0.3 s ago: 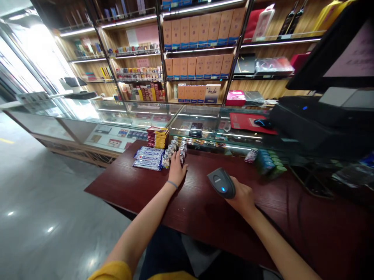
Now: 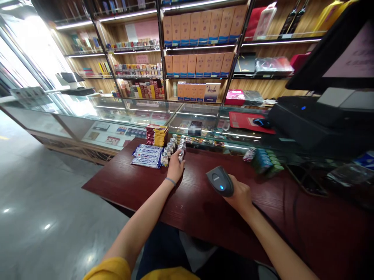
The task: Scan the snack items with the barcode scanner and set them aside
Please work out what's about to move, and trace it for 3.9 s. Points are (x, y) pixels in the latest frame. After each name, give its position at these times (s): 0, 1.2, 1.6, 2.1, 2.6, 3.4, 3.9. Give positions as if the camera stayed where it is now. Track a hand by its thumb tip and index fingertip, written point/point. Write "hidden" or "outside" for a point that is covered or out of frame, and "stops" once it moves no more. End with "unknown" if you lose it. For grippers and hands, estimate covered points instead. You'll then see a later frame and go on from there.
gray handheld barcode scanner: (220, 181) (217, 188) (223, 183) (260, 169) (294, 173) (299, 174) (293, 171)
small white and pink snack pack: (181, 156) (183, 162) (183, 160) (214, 156) (253, 157) stops
left hand: (184, 161)/(181, 152) (180, 155)/(184, 157) (184, 158)/(184, 154) (216, 161)/(213, 151) (252, 165)/(252, 156) (251, 164)/(249, 158) (241, 160)/(237, 149)
right hand: (225, 187)/(223, 177) (225, 192)/(220, 181) (230, 188)/(227, 176) (259, 175)/(267, 167) (288, 176)/(302, 171) (289, 176)/(308, 172) (283, 174)/(299, 171)

